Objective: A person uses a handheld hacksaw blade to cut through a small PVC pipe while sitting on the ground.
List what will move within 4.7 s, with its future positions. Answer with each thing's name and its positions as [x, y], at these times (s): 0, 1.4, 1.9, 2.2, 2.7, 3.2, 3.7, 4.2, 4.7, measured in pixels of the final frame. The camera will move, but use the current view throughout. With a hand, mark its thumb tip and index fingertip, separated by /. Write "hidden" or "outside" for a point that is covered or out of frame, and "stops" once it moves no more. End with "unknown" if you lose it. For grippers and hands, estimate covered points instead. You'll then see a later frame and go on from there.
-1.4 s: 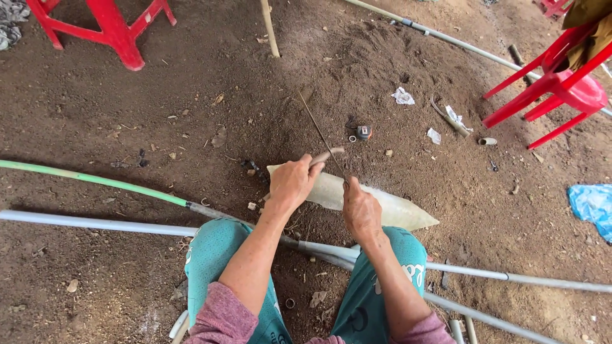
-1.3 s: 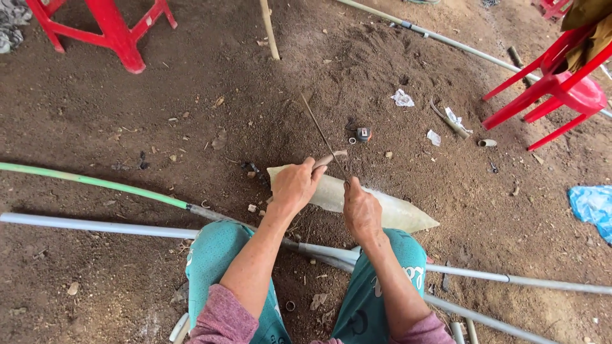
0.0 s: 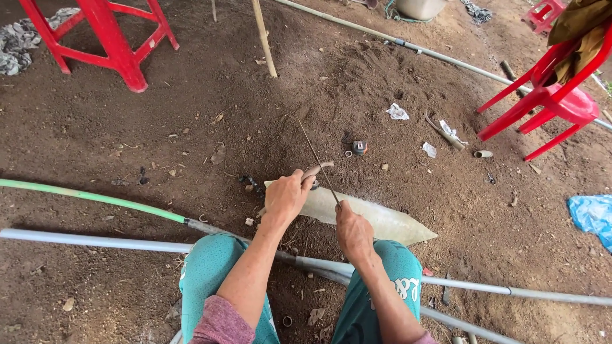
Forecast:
short curved grey-beige pipe: [300, 179] [302, 182] [299, 181] [293, 176] [298, 181] [290, 173] [302, 188] [288, 173] [296, 176]
left hand: [313, 179]/[302, 186] [312, 180]/[303, 188] [310, 179]/[301, 188] [304, 176]/[293, 185] [309, 181]/[297, 189] [297, 171]/[290, 182] [315, 186]/[305, 193] [297, 173]/[288, 179] [308, 175]/[297, 181]
right hand: [340, 207]/[339, 213] [338, 207]/[335, 211] [337, 207]/[333, 210] [333, 210]/[330, 215] [334, 207]/[330, 210] [329, 209]/[325, 214] [335, 201]/[331, 207] [327, 206]/[324, 211] [332, 196]/[327, 201]

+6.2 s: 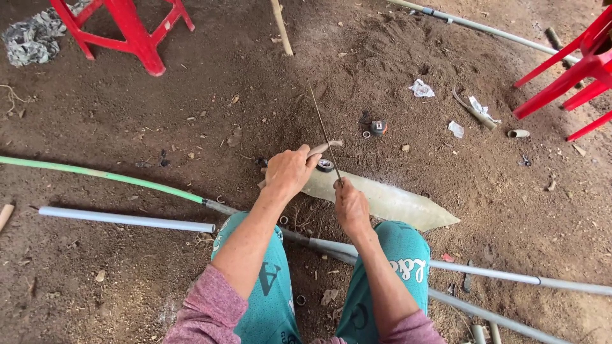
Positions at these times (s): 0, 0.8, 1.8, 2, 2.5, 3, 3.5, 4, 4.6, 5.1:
thin hacksaw blade: [325, 134] [323, 138] [322, 129] [321, 136] [321, 135] [317, 143] [324, 133] [319, 141] [322, 134] [318, 143]
short curved grey-beige pipe: [304, 157] [300, 150] [302, 153] [299, 152] [298, 153] [294, 150] [304, 158] [295, 148] [301, 159] [292, 151]
left hand: [316, 156]/[306, 162] [310, 150]/[301, 156] [311, 150]/[303, 162] [309, 151]/[299, 161] [307, 151]/[300, 158] [303, 151]/[291, 158] [315, 158]/[303, 164] [306, 146]/[296, 156] [309, 154]/[301, 162] [303, 149]/[292, 157]
right hand: [340, 184]/[336, 190] [344, 182]/[331, 194] [342, 175]/[330, 187] [340, 179]/[329, 192] [341, 178]/[328, 191] [338, 189]/[325, 201] [342, 177]/[329, 191] [342, 186]/[330, 199] [341, 179]/[329, 191] [338, 190]/[325, 200]

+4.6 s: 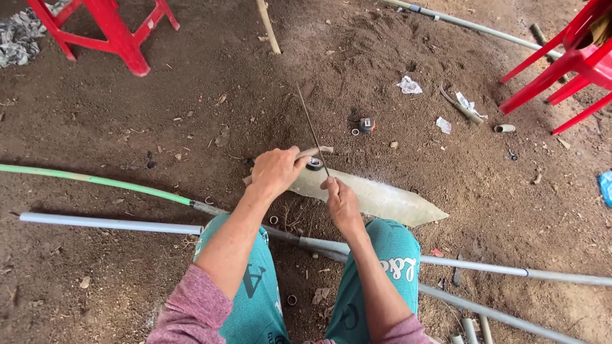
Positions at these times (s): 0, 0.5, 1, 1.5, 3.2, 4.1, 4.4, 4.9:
thin hacksaw blade: [313, 133] [309, 141] [312, 134] [306, 134] [253, 175] [264, 171] [263, 171] [270, 169]
short curved grey-beige pipe: [293, 158] [283, 150] [290, 154] [280, 149] [203, 173] [223, 164] [224, 164] [208, 178]
left hand: [300, 153]/[293, 161] [294, 148]/[283, 156] [300, 148]/[292, 160] [290, 146]/[281, 154] [226, 162]/[214, 165] [237, 160]/[232, 158] [237, 164]/[228, 161] unknown
right hand: [333, 177]/[321, 189] [330, 188]/[317, 198] [336, 178]/[324, 190] [327, 184]/[315, 195] [271, 198]/[260, 206] [277, 192]/[267, 201] [277, 194]/[267, 202] [284, 191]/[275, 199]

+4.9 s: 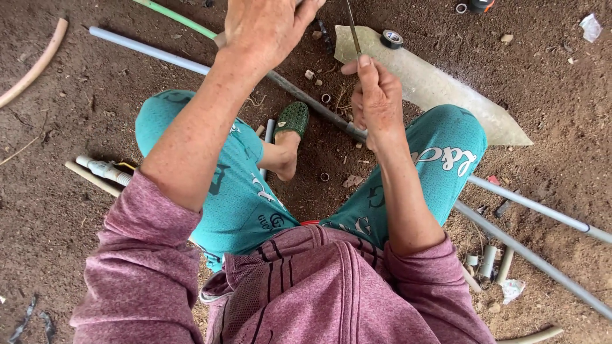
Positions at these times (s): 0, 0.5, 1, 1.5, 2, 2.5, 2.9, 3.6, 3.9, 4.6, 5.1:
thin hacksaw blade: [353, 25] [372, 28] outside [449, 11] [459, 22] [452, 22] [439, 20] [439, 20] [438, 20] [442, 27] [445, 39]
short curved grey-beige pipe: [268, 21] [247, 36] [385, 25] [411, 15] [418, 47] [404, 43] [399, 32] [396, 35] [392, 35] [406, 38] [403, 62]
right hand: [364, 63]/[346, 73] [385, 78]/[365, 86] [432, 69]/[409, 81] [444, 88]/[421, 97] [448, 97]/[432, 101] [437, 100]/[418, 105] [429, 103]/[410, 107] [426, 103]/[408, 107] [427, 101]/[407, 108] [426, 111]/[413, 112] [445, 106]/[421, 115]

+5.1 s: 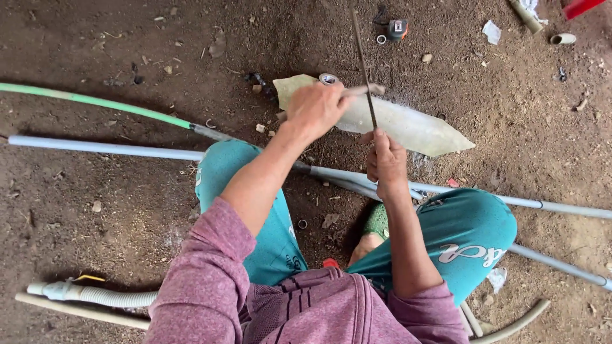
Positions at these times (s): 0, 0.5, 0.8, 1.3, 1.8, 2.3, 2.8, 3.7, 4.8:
thin hacksaw blade: [364, 72] [364, 71] [365, 67] [368, 68] [385, 58] [381, 47] [376, 35] [343, 41] [340, 43]
short curved grey-beige pipe: [335, 96] [333, 83] [334, 82] [334, 79] [352, 85] [346, 59] [346, 72] [315, 56] [312, 66]
left hand: [345, 92]/[338, 100] [341, 80]/[334, 87] [342, 80]/[334, 87] [346, 78]/[334, 89] [361, 81]/[352, 92] [362, 56]/[346, 66] [359, 79]/[341, 86] [320, 61]/[302, 76] [320, 70]/[304, 81]
right hand: [381, 129]/[364, 139] [377, 135]/[362, 145] [377, 130]/[361, 142] [383, 127]/[367, 139] [393, 119]/[377, 127] [395, 119]/[379, 125] [390, 105]/[376, 115] [363, 113]/[350, 120] [361, 112]/[348, 124]

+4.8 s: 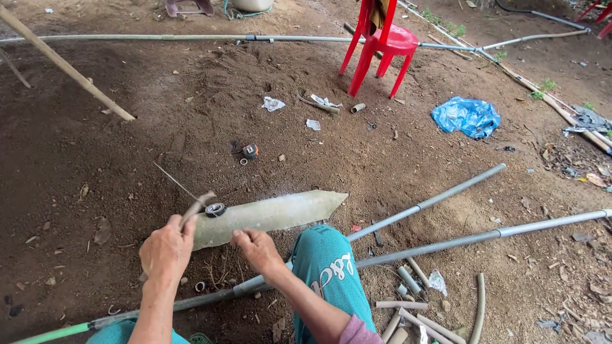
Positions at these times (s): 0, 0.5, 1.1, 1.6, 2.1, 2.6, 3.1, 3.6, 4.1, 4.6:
thin hacksaw blade: [193, 196] [199, 193] [196, 194] [190, 201] [200, 193] [195, 201] [198, 196] [220, 194] [218, 200] [223, 192]
short curved grey-beige pipe: [183, 220] [191, 220] [191, 228] [175, 223] [197, 233] [183, 224] [196, 227] [203, 225] [199, 223] [209, 222]
left hand: [190, 219]/[182, 233] [195, 213]/[192, 232] [198, 223]/[194, 236] [181, 220]/[176, 237] [204, 227]/[198, 241] [190, 223]/[181, 239] [210, 228]/[202, 232] [218, 220]/[207, 232] [208, 217]/[203, 226] [217, 218]/[212, 226]
right hand: [236, 232]/[233, 246] [236, 227]/[232, 240] [235, 229]/[232, 241] [232, 238]/[227, 249] [237, 230]/[232, 244] [235, 241]/[232, 254] [242, 234]/[237, 246] [251, 232]/[245, 244] [254, 233]/[249, 247] [256, 231]/[251, 244]

